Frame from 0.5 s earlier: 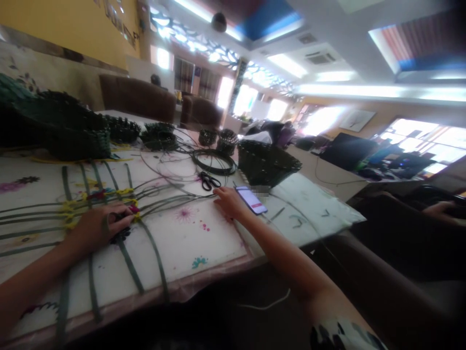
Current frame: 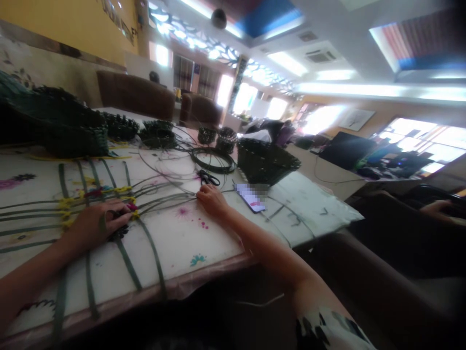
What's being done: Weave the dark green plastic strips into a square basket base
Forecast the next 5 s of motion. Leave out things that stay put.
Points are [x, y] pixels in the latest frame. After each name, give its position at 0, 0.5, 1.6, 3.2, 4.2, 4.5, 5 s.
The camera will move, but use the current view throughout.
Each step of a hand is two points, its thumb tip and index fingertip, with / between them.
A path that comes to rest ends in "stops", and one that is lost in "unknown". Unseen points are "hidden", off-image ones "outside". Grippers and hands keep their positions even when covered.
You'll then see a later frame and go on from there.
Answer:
woven basket base of dark green strips with yellow clips: hidden [99, 208] hidden [74, 211] [80, 208] [78, 206] [84, 209]
right hand: [200, 199]/[198, 199] [227, 201]/[226, 202] [309, 210]/[319, 216] [133, 136]/[138, 145] [119, 216]/[123, 224] [119, 204]/[124, 214] [112, 211]/[125, 216]

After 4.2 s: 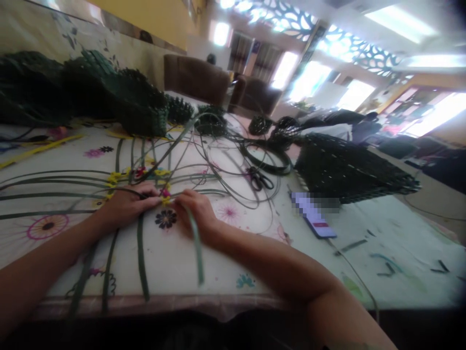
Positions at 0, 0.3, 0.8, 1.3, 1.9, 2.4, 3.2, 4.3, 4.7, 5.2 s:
left hand: [163, 197]/[157, 203] [162, 194]/[156, 200] [167, 205]/[162, 207] [170, 207]/[167, 208] [171, 205]/[170, 205] [171, 204]/[169, 201] stops
right hand: [169, 202]/[170, 210] [171, 190]/[173, 200] [164, 196]/[174, 204] [166, 200]/[172, 209] [172, 208]/[172, 212] [173, 202]/[173, 209] [171, 203]/[177, 210] [180, 203]/[185, 210] [173, 204]/[177, 201] [176, 207]/[177, 214]

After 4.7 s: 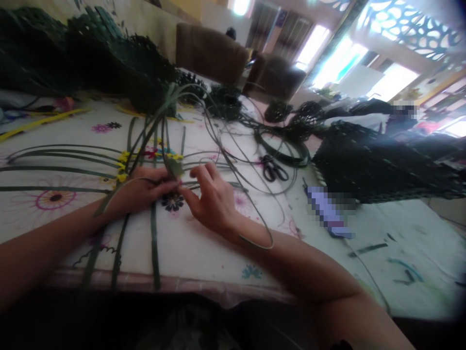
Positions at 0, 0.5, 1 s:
right hand: [181, 186]/[185, 184] [183, 190]/[184, 198] [186, 192]/[185, 199]

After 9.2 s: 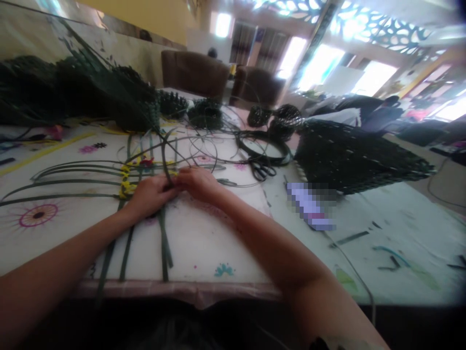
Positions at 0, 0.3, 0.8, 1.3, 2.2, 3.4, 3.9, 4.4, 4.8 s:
right hand: [180, 183]/[179, 188] [184, 179]/[184, 185] [187, 186]/[183, 189] [193, 184]/[188, 188] [177, 190]/[169, 182] [179, 189]/[178, 194] [173, 197]/[171, 198] [173, 198]/[171, 200] [172, 197]/[175, 199]

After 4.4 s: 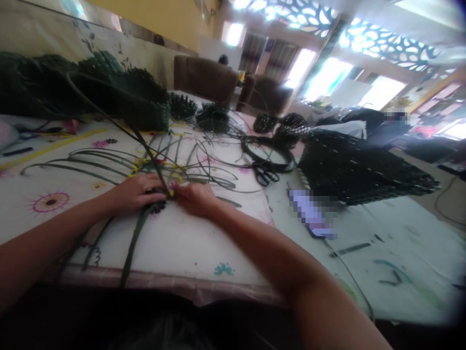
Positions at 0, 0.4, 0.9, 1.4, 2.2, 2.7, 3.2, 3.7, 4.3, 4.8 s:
woven basket base of dark green strips with yellow clips: [154, 177] [157, 177] [157, 177] [156, 176] [160, 172] [164, 165] [169, 172] stops
left hand: [166, 196]/[167, 196] [125, 207]/[128, 189] [129, 185]/[127, 176] [103, 90]/[105, 99] [141, 157]/[133, 158] [108, 182]/[109, 182] [128, 169]/[128, 167] [173, 196]/[175, 193] [172, 191]/[174, 191] [174, 195]/[172, 196]
right hand: [177, 196]/[175, 197] [177, 195]/[179, 197] [175, 198]/[175, 201] [174, 197]/[175, 201] [176, 191]/[175, 196] [181, 190]/[178, 188] [179, 200]/[177, 197] [176, 196]/[178, 199] [185, 193]/[181, 198] [183, 193]/[181, 197]

